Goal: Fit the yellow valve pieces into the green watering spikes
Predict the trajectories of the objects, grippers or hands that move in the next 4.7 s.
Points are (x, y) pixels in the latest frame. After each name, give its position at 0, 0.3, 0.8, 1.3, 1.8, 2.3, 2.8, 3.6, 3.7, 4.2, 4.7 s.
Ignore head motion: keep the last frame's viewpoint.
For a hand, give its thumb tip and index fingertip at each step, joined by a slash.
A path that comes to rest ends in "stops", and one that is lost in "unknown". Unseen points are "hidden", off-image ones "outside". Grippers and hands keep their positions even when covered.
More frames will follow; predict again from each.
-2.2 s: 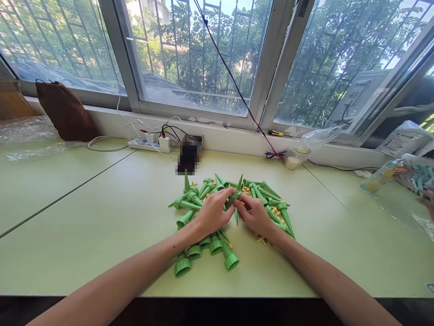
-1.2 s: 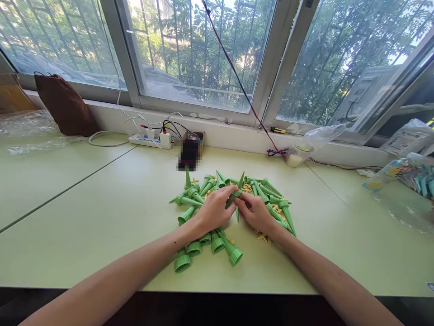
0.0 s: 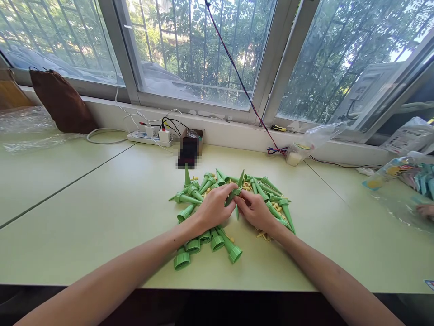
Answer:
right hand: (235, 197)/(243, 208) (235, 198)/(242, 208) (235, 198)/(243, 208) (237, 195)/(245, 208) (237, 195)/(239, 197) (238, 193)/(238, 199) (239, 193)/(241, 199) (238, 192)/(242, 201) stops

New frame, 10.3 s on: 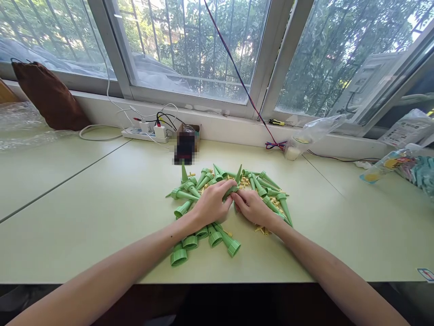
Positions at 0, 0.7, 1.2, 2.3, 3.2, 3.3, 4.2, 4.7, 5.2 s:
yellow valve piece: hidden hidden hidden (238, 184) (239, 191) (238, 192) stops
left hand: (229, 196)/(239, 187) (231, 192)/(239, 189) (232, 192)/(239, 189) (236, 185)/(230, 178) (232, 193)/(234, 188) (232, 194)/(233, 188) (241, 197)/(234, 184) (242, 197)/(235, 187) (238, 198)/(235, 187)
right hand: (233, 194)/(239, 207) (234, 191)/(242, 205) (233, 191)/(242, 206) (247, 184)/(242, 191) (234, 194)/(243, 202) (234, 194)/(243, 202) (233, 197)/(237, 190) (235, 198)/(235, 193) (233, 200)/(232, 195)

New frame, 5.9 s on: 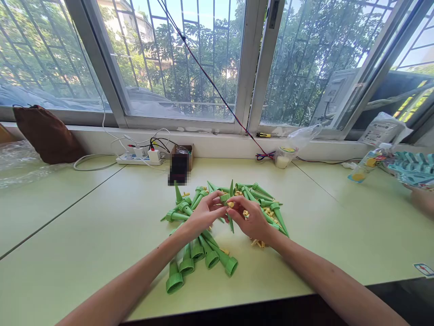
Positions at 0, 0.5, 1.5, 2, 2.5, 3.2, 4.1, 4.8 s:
left hand: (236, 209)/(228, 202) (233, 207)/(228, 200) (235, 211)/(232, 197) (227, 206)/(229, 201) (218, 197)/(220, 198) (213, 193)/(216, 192) (199, 186)/(203, 185) (197, 185)/(201, 184)
right hand: (228, 210)/(227, 206) (235, 198)/(231, 200) (237, 197)/(238, 203) (233, 202)/(234, 203) (238, 199)/(238, 199) (228, 207)/(225, 196) (213, 244)/(209, 230) (226, 230)/(224, 226)

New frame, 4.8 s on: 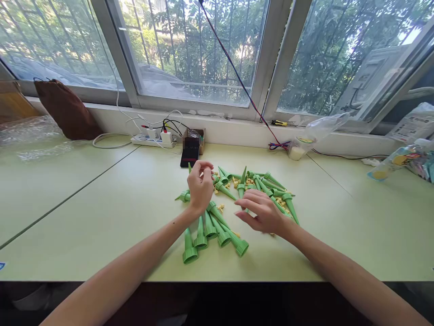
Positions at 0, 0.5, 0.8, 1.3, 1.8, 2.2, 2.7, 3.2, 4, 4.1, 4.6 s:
green watering spike: (219, 230) (220, 226) (222, 221) (240, 188) (245, 177) (246, 176) (238, 190) (236, 195) (220, 184) stops
green watering spike: (201, 235) (201, 235) (201, 235) (201, 235) (200, 232) hidden hidden hidden (210, 226) stops
green watering spike: (209, 225) (209, 225) (209, 225) (209, 225) (206, 219) (212, 220) (220, 220) stops
left hand: (209, 168)/(213, 168) (220, 173)/(226, 176) (224, 176)/(230, 179) (223, 172)/(229, 174) (200, 241)/(212, 239) (220, 226)/(227, 228) (227, 194)/(233, 190) (233, 203)/(236, 198) (226, 189)/(225, 178) (226, 189)/(225, 180) (228, 192)/(227, 183)
right hand: (237, 213)/(234, 210) (225, 241)/(232, 236) (231, 232)/(235, 232) (241, 194)/(240, 192) (252, 188)/(250, 181) (254, 185)/(250, 178) (248, 194)/(238, 183) (247, 198)/(240, 188) (245, 194)/(241, 193) stops

